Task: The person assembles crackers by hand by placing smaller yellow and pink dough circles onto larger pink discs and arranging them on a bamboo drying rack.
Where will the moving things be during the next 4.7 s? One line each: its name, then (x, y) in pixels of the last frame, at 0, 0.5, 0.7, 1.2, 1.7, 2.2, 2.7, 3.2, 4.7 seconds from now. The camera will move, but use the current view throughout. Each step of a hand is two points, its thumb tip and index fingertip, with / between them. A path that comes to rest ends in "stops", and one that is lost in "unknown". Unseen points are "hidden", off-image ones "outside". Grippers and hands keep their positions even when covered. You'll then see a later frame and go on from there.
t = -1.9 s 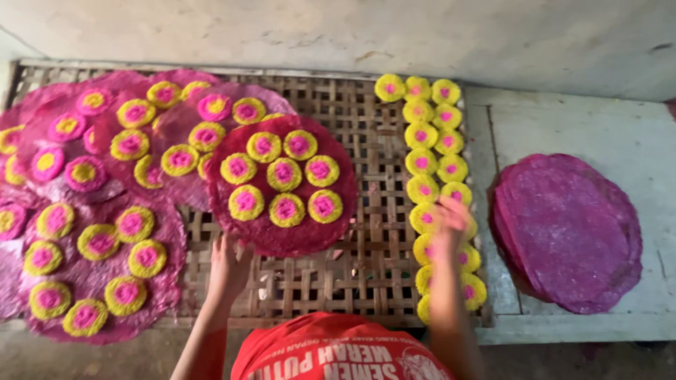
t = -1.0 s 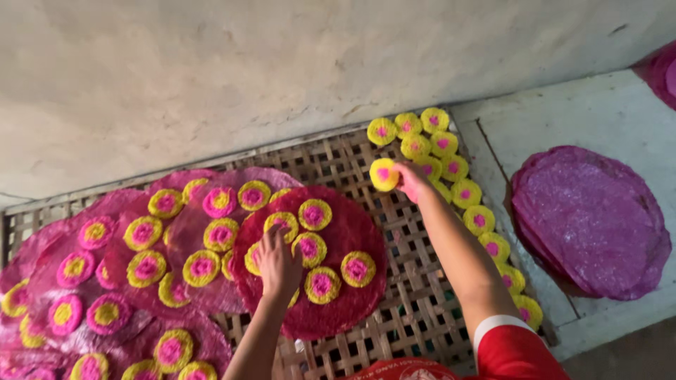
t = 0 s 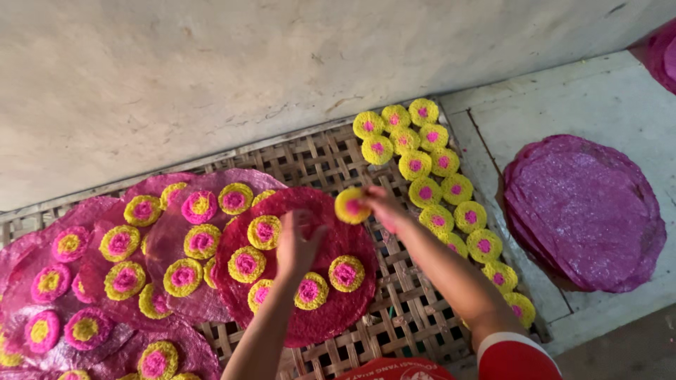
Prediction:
yellow cracker with pink center: (352, 206) (387, 170) (382, 172) (392, 171) stops
yellow cracker with pink center: (265, 232) (268, 229) (268, 231) (335, 219) (397, 202) (400, 196) stops
yellow cracker with pink center: (296, 252) (296, 252) (296, 252) (296, 252) (301, 253) (312, 245) (399, 230) (407, 227) (410, 220)
yellow cracker with pink center: (345, 273) (345, 273) (345, 273) (345, 273) (345, 273) (345, 273) (351, 268) (352, 269) (422, 248)
yellow cracker with pink center: (308, 290) (308, 290) (308, 290) (308, 290) (308, 290) (308, 290) (308, 290) (308, 290) (372, 298)
left hand: (324, 228)/(307, 215) (261, 236)/(247, 232) (263, 233)/(253, 238) (334, 239)/(321, 227) (302, 258)/(287, 241) (318, 245)/(304, 240) (352, 280)/(345, 257) (355, 272)/(343, 263) (352, 315)/(337, 293)
right hand: (353, 199)/(352, 196) (393, 168)/(391, 153) (384, 168)/(384, 152) (342, 220)/(340, 213) (402, 201)/(405, 193) (364, 229)/(362, 219) (402, 224)/(401, 214) (417, 230)/(421, 214) (383, 304)/(378, 299)

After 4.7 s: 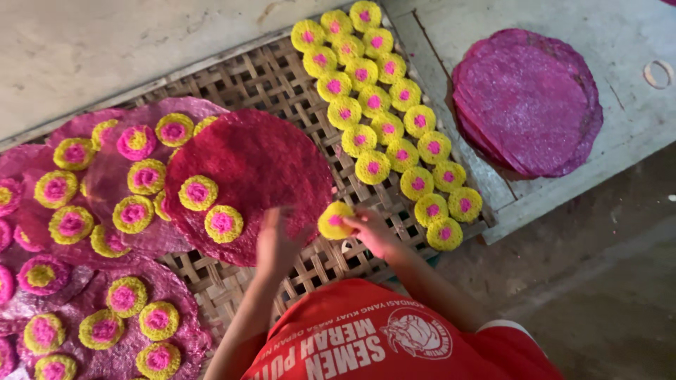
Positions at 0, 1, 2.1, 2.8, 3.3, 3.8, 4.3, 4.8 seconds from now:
dark red round sheet: (249, 187) (249, 187) (260, 184) (247, 202) (246, 210) (346, 198) (556, 86) (536, 114)
mauve round sheet: (148, 171) (148, 171) (148, 171) (148, 171) (148, 171) (148, 171) (148, 171) (193, 174)
yellow cracker with pink center: (337, 221) (399, 197) stops
yellow cracker with pink center: (223, 223) (259, 228) (413, 226) stops
yellow cracker with pink center: (198, 193) (198, 193) (209, 189) (398, 192) (437, 263) (441, 242) stops
left hand: (310, 228)/(293, 208) (261, 233)/(253, 229) (192, 209)/(191, 201) (180, 235)/(170, 216) (189, 228)/(185, 210) (364, 242)/(359, 210) (247, 252)/(243, 240) (261, 226)/(247, 211)
right hand: (343, 219)/(339, 217) (354, 214)/(352, 204) (351, 206)/(355, 185) (403, 195)/(406, 184) (436, 264)/(441, 248) (375, 182)/(372, 172) (590, 131)/(622, 117) (493, 100)/(523, 89)

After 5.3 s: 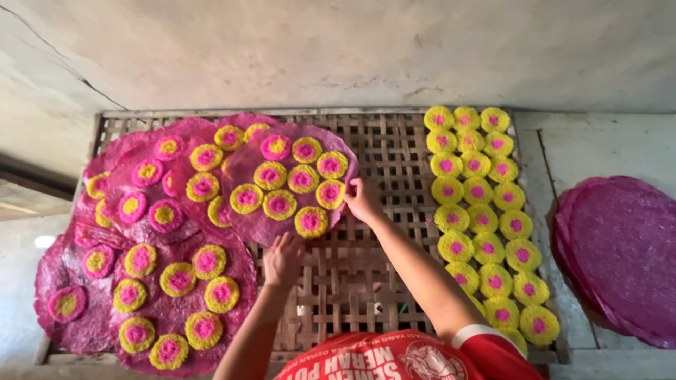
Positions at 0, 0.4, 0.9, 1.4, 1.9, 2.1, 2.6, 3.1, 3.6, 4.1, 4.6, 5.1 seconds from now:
mauve round sheet: (289, 182) (306, 193) (334, 231) (334, 231) (334, 231) (334, 231) (334, 231) (334, 231) (334, 231) (341, 237) (349, 223) (329, 221)
yellow cracker with pink center: (306, 150) (320, 161) (333, 185) (376, 155) (413, 112) stops
pink cracker with yellow center: (276, 147) (289, 156) (304, 182) (304, 182) (320, 174) (323, 176) (367, 162) (415, 138) stops
yellow cracker with pink center: (302, 179) (314, 192) (340, 222) (340, 222) (340, 222) (340, 222) (340, 222) (351, 222) (372, 229) (419, 170) (417, 161) (417, 161)
yellow cracker with pink center: (270, 175) (281, 185) (312, 203) (312, 203) (312, 203) (312, 203) (312, 203) (312, 203) (312, 203) (312, 203) (312, 203) (358, 197)
yellow cracker with pink center: (246, 198) (254, 205) (282, 223) (282, 223) (282, 223) (282, 223) (282, 223) (282, 223) (282, 223) (282, 223) (289, 215) (307, 202)
yellow cracker with pink center: (332, 165) (343, 175) (375, 207) stops
yellow cracker with pink center: (331, 194) (341, 207) (366, 242) stops
yellow cracker with pink center: (311, 222) (319, 235) (343, 269) (343, 269) (343, 269) (343, 269) (343, 269) (343, 269) (343, 269) (343, 269) (343, 269) (330, 267)
yellow cracker with pink center: (279, 205) (288, 216) (317, 242) (317, 242) (317, 242) (317, 242) (317, 242) (317, 242) (317, 242) (317, 242) (317, 242) (308, 238)
left hand: (302, 248)/(300, 243) (303, 248)/(302, 258) (304, 220)/(298, 212) (298, 184)/(283, 177) (311, 168)/(300, 156) (316, 168)/(306, 157) (362, 168)/(343, 151) (348, 217)/(343, 191) (376, 230)/(365, 217) (278, 230)/(256, 215) (272, 231)/(275, 224) (256, 233)/(258, 232)
right hand: (344, 193)/(352, 181) (355, 211)/(362, 191) (326, 192)/(329, 187) (385, 142)/(383, 144) (416, 108)/(425, 97) (417, 107)/(426, 91) (375, 149)/(371, 150) (420, 132)/(424, 121) (375, 214)/(369, 227) (415, 169)/(423, 159) (335, 193)/(334, 184) (361, 194)/(361, 193)

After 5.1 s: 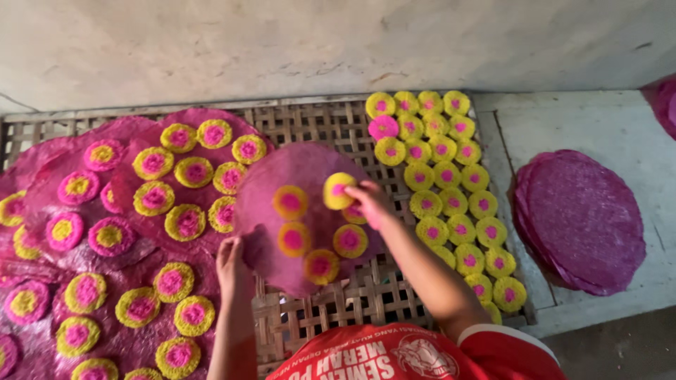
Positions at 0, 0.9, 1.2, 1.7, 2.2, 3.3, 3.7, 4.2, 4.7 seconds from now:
mauve round sheet: (308, 216) (321, 223) (305, 212) (313, 213) stops
yellow cracker with pink center: (340, 191) (397, 171) stops
yellow cracker with pink center: (290, 202) (306, 203) (330, 193) (398, 202) (401, 194) stops
yellow cracker with pink center: (355, 212) (355, 212) (355, 212) (355, 212) (343, 210) (407, 232) (410, 228) (408, 221) (408, 221)
yellow cracker with pink center: (350, 241) (350, 241) (350, 241) (350, 241) (345, 248) (329, 246) (347, 250) (402, 257) (408, 256)
yellow cracker with pink center: (321, 266) (323, 271) (320, 262) (338, 272) (338, 272) (338, 272) (338, 272) (337, 260) (327, 263)
left hand: (239, 241)/(241, 240) (270, 230)/(287, 217) (249, 223)/(260, 212) (326, 241)/(329, 222) (341, 252)/(336, 236) (335, 247)/(332, 235) (354, 249)/(351, 243) (338, 264)/(336, 241) (324, 268)/(317, 259)
right hand: (346, 188)/(344, 187) (313, 212)/(315, 199) (343, 191)/(339, 189) (406, 197)/(412, 191) (340, 219)/(345, 208) (411, 226)/(415, 218) (418, 225)/(423, 213) (411, 261)/(415, 260) (403, 267)/(410, 257)

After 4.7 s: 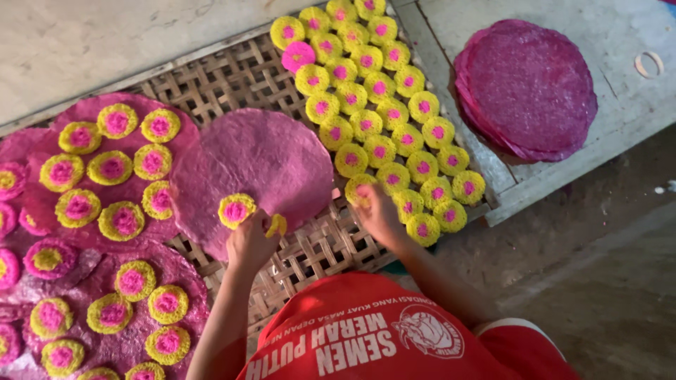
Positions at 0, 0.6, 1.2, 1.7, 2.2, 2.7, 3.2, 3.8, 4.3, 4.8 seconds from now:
mauve round sheet: (252, 183) (271, 187) (269, 189) (268, 189) (269, 185) (271, 182) (294, 188) (531, 48) (499, 76) (499, 76)
yellow cracker with pink center: (276, 225) (370, 227) (375, 220) (379, 214) stops
yellow cracker with pink center: (237, 210) (237, 210) (237, 210) (261, 220) (339, 179) (395, 243) (393, 237) stops
left hand: (276, 230)/(266, 224) (265, 234)/(242, 218) (247, 240)/(223, 222) (261, 249)/(226, 223) (260, 247)/(225, 219) (325, 239)/(310, 202) (326, 222)/(322, 212) (329, 216)/(312, 202) (296, 230)/(278, 215) (175, 230)/(160, 220)
right hand: (354, 202)/(359, 191) (371, 226)/(374, 216) (347, 216)/(346, 199) (263, 230)/(256, 222) (352, 176)/(350, 174) (404, 239)/(409, 231) (348, 199)/(347, 192) (567, 78)/(580, 67) (515, 71)/(541, 58) (206, 147)/(203, 129)

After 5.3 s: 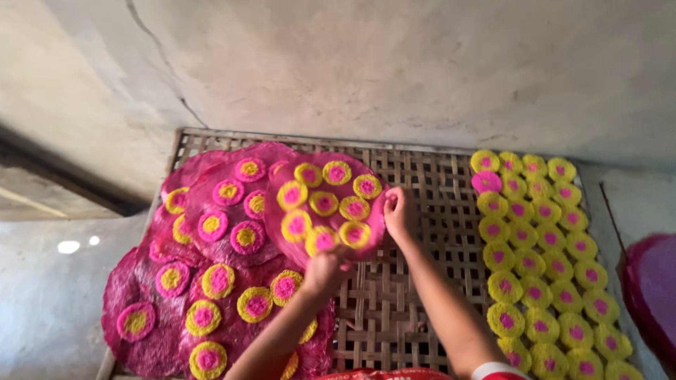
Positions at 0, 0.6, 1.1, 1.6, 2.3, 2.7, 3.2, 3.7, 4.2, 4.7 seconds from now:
pink round sheet: (325, 209) (353, 240) stops
yellow cracker with pink center: (337, 172) (404, 160) (454, 151) (468, 151) stops
yellow cracker with pink center: (307, 175) (350, 190) (357, 180) (372, 183) (468, 175) stops
yellow cracker with pink center: (367, 187) (381, 230) (381, 230) (381, 230) (382, 230) (392, 232) (463, 205) (473, 198) stops
yellow cracker with pink center: (354, 208) (395, 262) (395, 262) (395, 262) (395, 262) (395, 262) (399, 268) (397, 272) (464, 231) (468, 225)
yellow cracker with pink center: (323, 204) (350, 231) (350, 231) (350, 231) (350, 231) (350, 231) (350, 231) (350, 231) (357, 233) (351, 240)
left hand: (350, 262)/(354, 256) (341, 199)/(329, 190) (357, 178)/(339, 162) (378, 177)/(368, 170) (384, 228)/(381, 206) (401, 231)/(391, 224) (401, 266)/(402, 244) (401, 269)/(394, 257) (370, 234)/(360, 207) (356, 234)/(347, 226)
right hand: (387, 200)/(389, 197) (377, 200)/(378, 191) (462, 146)/(469, 141) (455, 148)/(464, 143) (470, 173)/(479, 171) (417, 228)/(412, 235) (463, 201)/(473, 197) (464, 211)/(464, 213) (467, 226)/(466, 225) (470, 227)/(481, 210)

